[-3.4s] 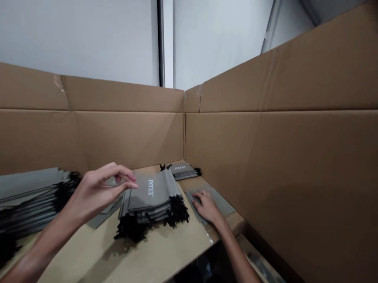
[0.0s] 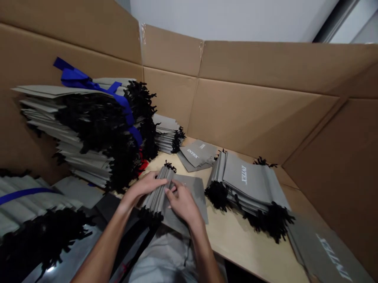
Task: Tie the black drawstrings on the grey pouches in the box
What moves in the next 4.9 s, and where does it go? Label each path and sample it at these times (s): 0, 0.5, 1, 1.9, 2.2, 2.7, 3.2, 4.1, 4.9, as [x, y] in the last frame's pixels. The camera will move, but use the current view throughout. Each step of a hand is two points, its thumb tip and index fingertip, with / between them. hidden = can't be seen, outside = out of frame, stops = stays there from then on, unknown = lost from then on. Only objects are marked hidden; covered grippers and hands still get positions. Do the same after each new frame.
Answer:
small stack of grey pouches with black drawstrings: [172, 198] [175, 198] [178, 201] [180, 193] stops
left hand: [171, 176]/[169, 177] [154, 177]/[155, 171] [157, 213]/[156, 211] [162, 194]/[161, 191] [163, 196]/[162, 191] [162, 199]/[165, 193] [160, 199]/[163, 195] [161, 198]/[160, 198] [157, 201]/[158, 201]
right hand: [167, 189]/[166, 183] [171, 191]/[171, 180] [168, 213]/[164, 198] [165, 195]/[165, 192] [165, 195]/[164, 194] [167, 194]/[166, 192] [166, 196]/[165, 194] [164, 197]/[165, 202] [165, 198]/[165, 207]

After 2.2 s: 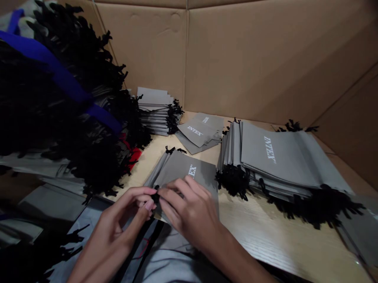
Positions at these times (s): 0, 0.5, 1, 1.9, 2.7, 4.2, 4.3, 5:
small stack of grey pouches with black drawstrings: [183, 182] [183, 181] [182, 181] [182, 181] [179, 183] [177, 187] [178, 187] [180, 184]
left hand: [155, 202]/[155, 193] [155, 206]/[158, 196] [152, 205]/[157, 199] [154, 203]/[154, 202] [149, 208]/[150, 210] [150, 205]/[154, 198] [149, 206]/[153, 202] [150, 208]/[153, 202]
right hand: [160, 198]/[159, 196] [161, 198]/[160, 194] [160, 200]/[160, 197] [158, 201]/[161, 205] [159, 204]/[162, 212] [157, 199]/[153, 198] [159, 200]/[158, 202] [163, 194]/[165, 200]

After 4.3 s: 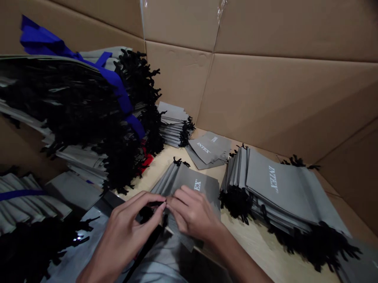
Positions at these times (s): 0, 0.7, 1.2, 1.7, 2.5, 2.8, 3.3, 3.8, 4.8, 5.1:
small stack of grey pouches with black drawstrings: [188, 195] [189, 193] [192, 195] [194, 192] stops
left hand: [162, 207]/[166, 204] [162, 209]/[164, 204] [172, 211]/[175, 205] [173, 212]/[170, 208] [168, 214]/[172, 206] [165, 213]/[173, 209] [165, 213]/[171, 211] [164, 213]/[171, 210] [176, 211]/[183, 210] [177, 210]/[180, 206]
right hand: [169, 204]/[167, 206] [172, 200]/[172, 206] [179, 206]/[175, 204] [184, 204]/[179, 202] [181, 205]/[179, 203] [182, 204]/[179, 203] [181, 208]/[180, 207] [183, 207]/[181, 205] [188, 209]/[185, 198] [190, 215]/[188, 212]

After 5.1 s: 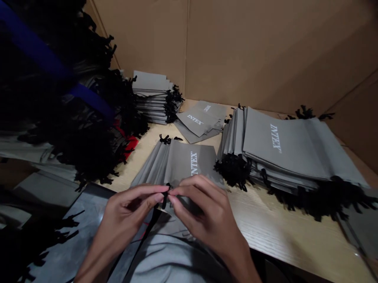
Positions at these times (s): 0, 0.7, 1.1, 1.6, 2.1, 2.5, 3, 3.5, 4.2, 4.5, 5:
small stack of grey pouches with black drawstrings: [179, 171] [177, 172] [177, 173] [177, 174] [177, 174] [178, 174] [178, 174] [174, 174] [176, 173] [176, 175] [171, 173]
left hand: [162, 195]/[165, 190] [165, 197]/[167, 193] [167, 200]/[169, 197] [161, 207]/[165, 205] [160, 208]/[166, 215] [161, 213]/[164, 218] [159, 214]/[159, 214] [158, 215]/[162, 213] [158, 207]/[163, 218] [156, 209]/[154, 219] [157, 196]/[164, 197]
right hand: [176, 198]/[171, 196] [175, 201]/[169, 200] [177, 204]/[169, 200] [177, 206]/[171, 204] [178, 210]/[179, 213] [176, 213]/[179, 216] [173, 212]/[177, 212] [169, 214]/[167, 205] [173, 200]/[170, 199] [170, 207]/[168, 205] [173, 192]/[166, 193]

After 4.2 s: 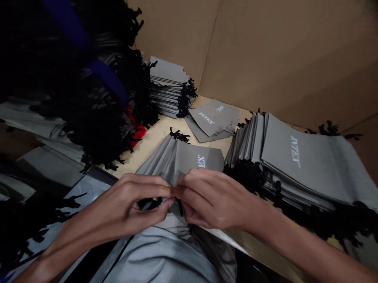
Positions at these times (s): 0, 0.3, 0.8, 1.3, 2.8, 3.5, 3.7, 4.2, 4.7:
left hand: [165, 201]/[169, 213] [162, 203]/[161, 213] [166, 190]/[174, 192] [164, 199]/[166, 202] [165, 196]/[171, 204] [172, 194]/[172, 197] [171, 196]/[170, 200] [168, 202]/[170, 204] [163, 211]/[158, 211]
right hand: [183, 197]/[179, 195] [179, 204]/[175, 201] [182, 189]/[176, 189] [182, 197]/[173, 193] [182, 197]/[174, 198] [186, 194]/[178, 195] [184, 197]/[176, 195] [188, 199]/[177, 199] [178, 204]/[172, 207]

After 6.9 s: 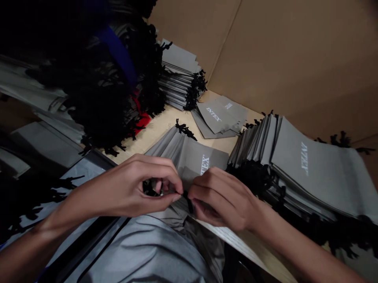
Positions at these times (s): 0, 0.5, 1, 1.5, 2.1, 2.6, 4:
left hand: [175, 192]/[181, 197] [178, 199]/[181, 206] [171, 202]/[171, 202] [181, 196]/[182, 188] [181, 183]/[186, 188] [179, 181]/[185, 184] [178, 185]/[185, 186]
right hand: [195, 196]/[189, 196] [194, 207]/[192, 208] [193, 201]/[183, 198] [186, 189]/[180, 188] [193, 183]/[186, 183] [193, 184]/[187, 184] [197, 184]/[190, 185]

